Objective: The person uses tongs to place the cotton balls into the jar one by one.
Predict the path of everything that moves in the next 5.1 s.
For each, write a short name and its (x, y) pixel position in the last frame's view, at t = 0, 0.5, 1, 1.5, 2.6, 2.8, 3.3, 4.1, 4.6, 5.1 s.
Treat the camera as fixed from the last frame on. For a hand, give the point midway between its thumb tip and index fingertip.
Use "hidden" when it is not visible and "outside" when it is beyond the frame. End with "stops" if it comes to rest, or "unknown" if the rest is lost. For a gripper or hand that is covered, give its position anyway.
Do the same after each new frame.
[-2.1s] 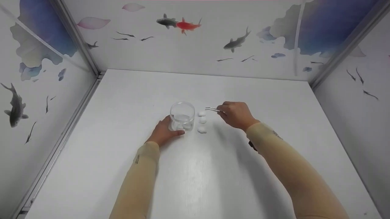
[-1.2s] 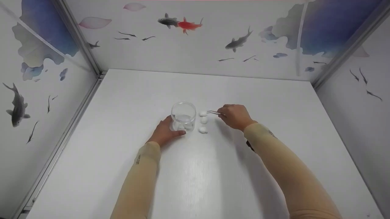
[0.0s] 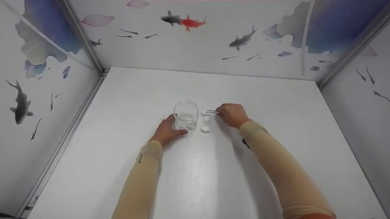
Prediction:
metal tweezers: (214, 112) (214, 113) (215, 112) (214, 113) (219, 109) (220, 108) (215, 105) (200, 110) (200, 111) (204, 107)
white cotton ball: (205, 113) (205, 113) (205, 113) (205, 114) (211, 109) (212, 107) (207, 104) (192, 110) (190, 123) (190, 123)
right hand: (219, 114) (220, 115) (221, 114) (220, 115) (226, 111) (227, 110) (223, 108) (208, 113) (207, 113) (212, 110)

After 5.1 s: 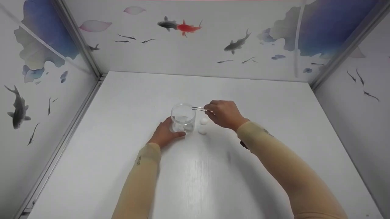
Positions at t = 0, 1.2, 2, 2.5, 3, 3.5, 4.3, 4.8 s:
metal tweezers: (201, 109) (214, 116) (215, 119) (214, 120) (212, 121) (213, 121) (217, 117) (220, 116)
white cotton ball: (204, 121) (204, 121) (204, 121) (204, 121) (204, 121) (204, 121) (208, 117) (211, 115)
right hand: (209, 112) (221, 119) (222, 121) (221, 122) (218, 123) (218, 123) (223, 119) (227, 118)

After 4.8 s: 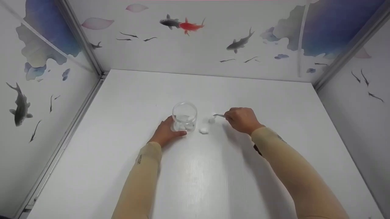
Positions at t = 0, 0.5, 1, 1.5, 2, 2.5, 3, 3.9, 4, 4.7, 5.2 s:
metal tweezers: (221, 116) (219, 113) (214, 107) (203, 109) (200, 112) (200, 112) (201, 112) (211, 113) (213, 115) (216, 124) (214, 127)
white cotton ball: (213, 115) (211, 112) (205, 106) (194, 108) (191, 111) (191, 112) hidden hidden hidden hidden hidden
right hand: (228, 118) (226, 116) (221, 110) (211, 111) (208, 114) (208, 114) (209, 115) (218, 116) (220, 118) (223, 126) (221, 129)

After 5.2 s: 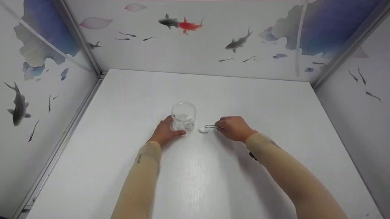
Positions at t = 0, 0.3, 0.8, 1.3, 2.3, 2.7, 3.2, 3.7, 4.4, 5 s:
metal tweezers: (213, 127) (211, 128) (212, 129) (213, 126) (208, 109) (199, 110) (199, 112) (200, 112) (205, 110) (218, 119)
white cotton ball: (202, 130) (202, 130) (203, 130) (204, 128) (200, 109) (190, 110) (189, 113) hidden hidden hidden
right hand: (220, 129) (218, 130) (219, 130) (220, 128) (216, 112) (208, 112) (206, 114) (208, 114) (213, 113) (224, 121)

